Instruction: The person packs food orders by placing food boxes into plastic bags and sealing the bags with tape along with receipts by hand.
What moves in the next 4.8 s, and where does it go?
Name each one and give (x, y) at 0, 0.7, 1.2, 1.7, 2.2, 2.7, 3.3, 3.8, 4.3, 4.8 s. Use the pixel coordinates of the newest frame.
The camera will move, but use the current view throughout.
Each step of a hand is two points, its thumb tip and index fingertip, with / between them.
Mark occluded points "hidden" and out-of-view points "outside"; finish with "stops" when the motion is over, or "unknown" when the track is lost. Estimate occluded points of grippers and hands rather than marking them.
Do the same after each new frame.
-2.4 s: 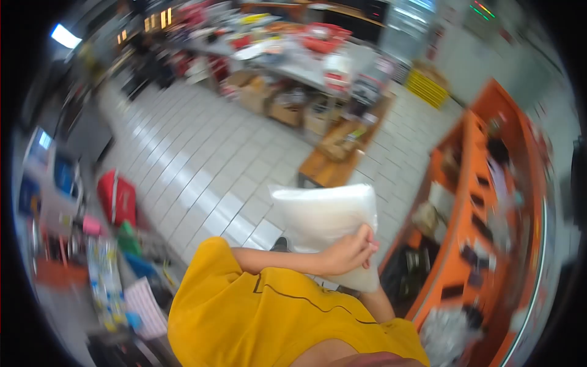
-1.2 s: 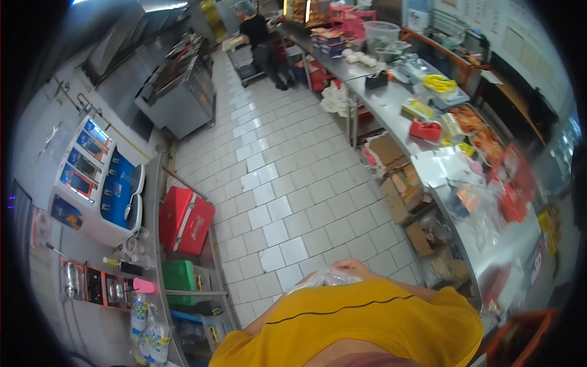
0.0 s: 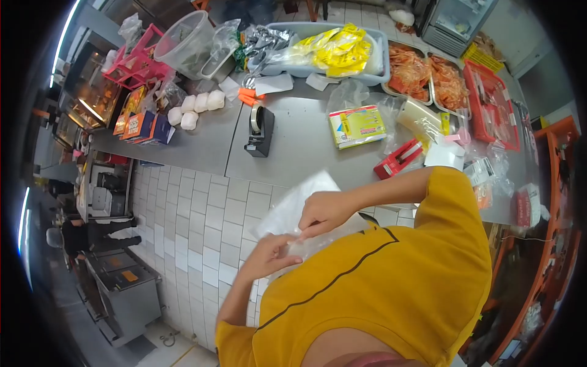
pack of clear plastic bags: (303, 216) (288, 124) (304, 113) (285, 114) (275, 108) stops
clear plastic bag: hidden hidden hidden (321, 100) (215, 110) (150, 130) (165, 100) (161, 109) (141, 114) (123, 121)
left hand: (298, 256)/(288, 258) (262, 157)/(251, 149) (285, 153)/(286, 142) (291, 152)/(274, 128) (202, 157)/(221, 144) (134, 144)/(145, 133) (144, 129)/(159, 118) (158, 120)/(165, 115) (140, 113)/(146, 112) (138, 119)/(138, 116)
right hand: (308, 238)/(321, 230) (332, 142)/(345, 136) (298, 137)/(301, 132) (321, 74)/(315, 68) (214, 63)/(210, 59) (172, 94)/(172, 96) (196, 63)/(194, 61) (65, 129)/(72, 123) (69, 136)/(75, 130) (120, 114)/(128, 108)

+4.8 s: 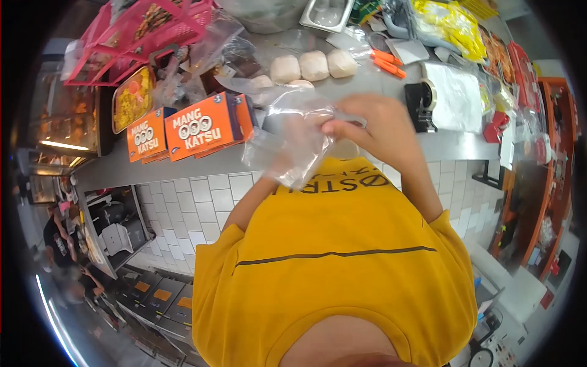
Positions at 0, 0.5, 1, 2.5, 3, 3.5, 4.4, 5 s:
clear plastic bag: (292, 133) (334, 83) (344, 105) (349, 128) (342, 132) (351, 123) (345, 119) (324, 131)
orange and navy Mang Katsu box: (202, 127) (202, 127) (202, 127) (289, 115) (342, 135) (347, 133) hidden hidden
orange and navy Mang Katsu box: (240, 117) (240, 117) (240, 117) (240, 117) (240, 117) (235, 125) (361, 130) hidden
orange and navy Mang Katsu box: hidden (241, 122) (241, 122) (241, 122) (241, 122) (241, 122) (214, 127) (352, 136)
left hand: (339, 122)/(333, 115) (255, 50)/(245, 21) (291, 77)/(287, 66) (317, 160)/(304, 129) (341, 160)/(334, 134) (324, 147)/(313, 123) (342, 141)/(326, 115) (323, 164)/(316, 137)
right hand: (337, 123)/(338, 104) (425, 111)/(419, 105) (372, 129)/(380, 103) (298, 153)/(272, 95) (386, 135)/(383, 98) (245, 142)/(225, 98) (215, 146)/(189, 124) (361, 151)/(348, 121)

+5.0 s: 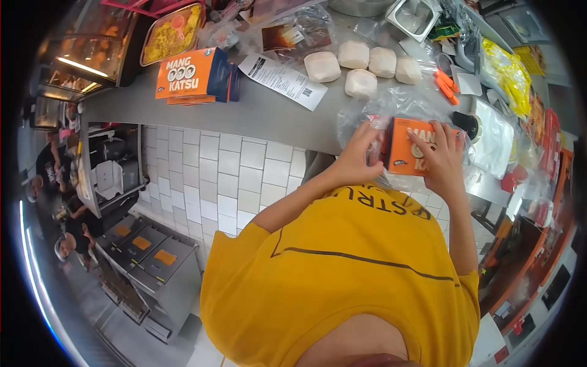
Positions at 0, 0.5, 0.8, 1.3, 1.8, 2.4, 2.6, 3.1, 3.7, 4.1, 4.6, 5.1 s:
clear plastic bag: (399, 133) (388, 131) (372, 121) (436, 138) (404, 143) (458, 122) stops
orange and navy Mang Katsu box: (420, 147) (398, 128) (385, 115) (419, 135) (392, 152) (442, 128) stops
clear disposable plastic glove: hidden hidden hidden hidden hidden (502, 64) (540, 79) (457, 99) (409, 72) (344, 72) (361, 94) (534, 142)
clear disposable plastic glove: hidden hidden hidden hidden hidden hidden hidden hidden (477, 61) (538, 86) (415, 62) hidden
left hand: (385, 163)/(387, 135) (390, 159)/(390, 152) (413, 135)/(407, 120) (390, 148)/(382, 106) (331, 114)/(323, 109) (377, 84)/(361, 75) (485, 101)/(458, 54) (466, 101)/(462, 94) (424, 82)/(416, 64) (350, 69)/(334, 60) (368, 97)/(363, 82) (496, 149)/(506, 120)
right hand: (419, 162)/(420, 132) (476, 180)/(479, 172) (458, 163)/(461, 160) (480, 190)/(489, 195) (439, 123)/(419, 122) (516, 71)/(513, 67) (545, 90)/(541, 85) (480, 64)/(484, 62) (477, 71)/(479, 72) (527, 83)/(527, 81) (422, 44)/(420, 44) (527, 147)/(526, 138)

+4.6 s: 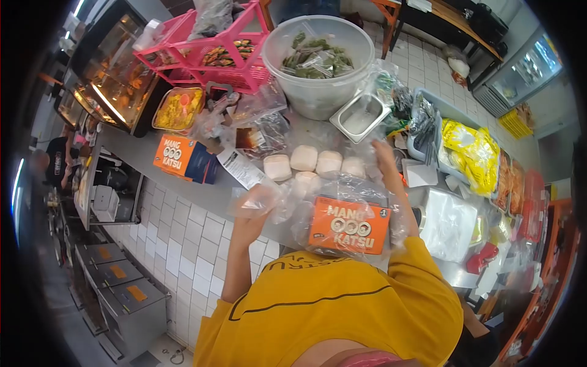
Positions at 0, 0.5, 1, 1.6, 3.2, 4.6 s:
clear plastic bag: (349, 218) (349, 218) (348, 226) (318, 222) hidden (330, 227)
orange and navy Mang Katsu box: (349, 227) (349, 227) (349, 227) (322, 219) hidden (333, 232)
clear disposable plastic glove: (266, 200) (463, 225) hidden hidden hidden hidden
left hand: (271, 202)/(270, 191) (367, 245)/(374, 219) (283, 244)/(281, 217) (357, 270)/(363, 256) unknown
right hand: (373, 143)/(375, 142) (452, 233)/(453, 224) (284, 220)/(281, 218) (327, 259)/(326, 231) unknown

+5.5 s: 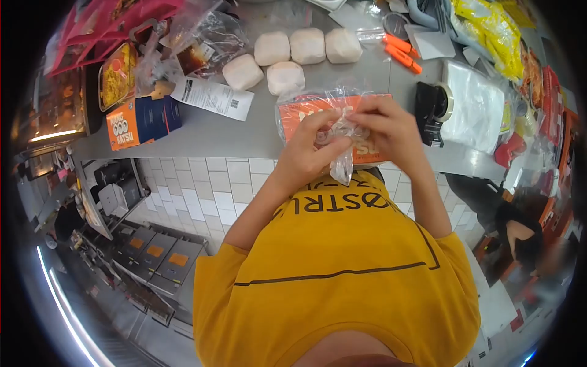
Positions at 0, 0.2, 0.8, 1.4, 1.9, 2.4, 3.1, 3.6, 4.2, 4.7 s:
clear plastic bag: (335, 124) (338, 120) (349, 131) (347, 136) (331, 112) (321, 118) (348, 110) (360, 101) (360, 101) (357, 86)
orange and navy Mang Katsu box: (335, 128) (337, 127) (345, 138) (343, 141) (333, 115) (329, 112) (351, 110) (348, 92) (348, 92) (352, 78)
white printed receipt: (213, 97) (213, 97) (213, 97) (213, 97) (213, 97) (213, 97) (207, 111) (404, 166) (409, 176) (325, 127)
left hand: (342, 151)/(348, 133) (342, 138)/(351, 124) (351, 119)/(347, 117) (356, 118)/(359, 116) (346, 141)/(350, 129) (319, 164)/(319, 151) (184, 105)/(180, 103) (416, 165)/(416, 158) (424, 158)/(421, 157) (291, 93)/(305, 84)
right hand: (365, 126)/(357, 115) (370, 136)/(370, 128) (370, 139)/(366, 131) (367, 142)/(369, 140) (359, 147)/(363, 142) (375, 139)/(381, 130) (375, 112)/(382, 102) (438, 136)/(450, 123) (401, 193)/(401, 191) (372, 143)/(383, 127)

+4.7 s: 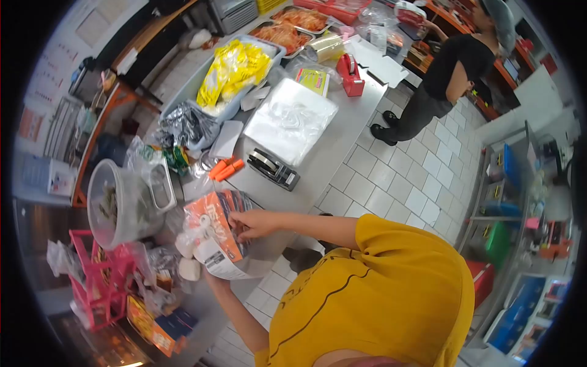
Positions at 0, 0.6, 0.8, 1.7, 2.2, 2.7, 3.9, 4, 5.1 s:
clear plastic bag: (218, 225) (224, 228) (224, 228) (225, 219) (226, 226) (348, 161) (363, 96) stops
orange and navy Mang Katsu box: (213, 225) (218, 232) (218, 232) (228, 217) (228, 225) (360, 140) (364, 93) stops
white printed receipt: (222, 260) (224, 261) (224, 261) (234, 254) (234, 261) (352, 207) (341, 109) (341, 109) hidden
clear plastic bag: hidden hidden hidden hidden hidden hidden (287, 114) (286, 111) (224, 281)
left hand: (208, 259)/(211, 248) (314, 206)/(314, 198) (301, 191)/(302, 183) (215, 257)/(215, 252) (226, 257)/(225, 250) (301, 204)/(301, 186) (312, 154)/(307, 149) (310, 149)/(306, 145) (202, 299)/(211, 280)
right hand: (243, 242)/(240, 228) (298, 173)/(295, 157) (306, 184)/(301, 176) (253, 235)/(251, 224) (200, 243)/(205, 232) (403, 107)/(397, 139) (304, 129)/(302, 127) (301, 128)/(299, 126) (220, 209)/(220, 193)

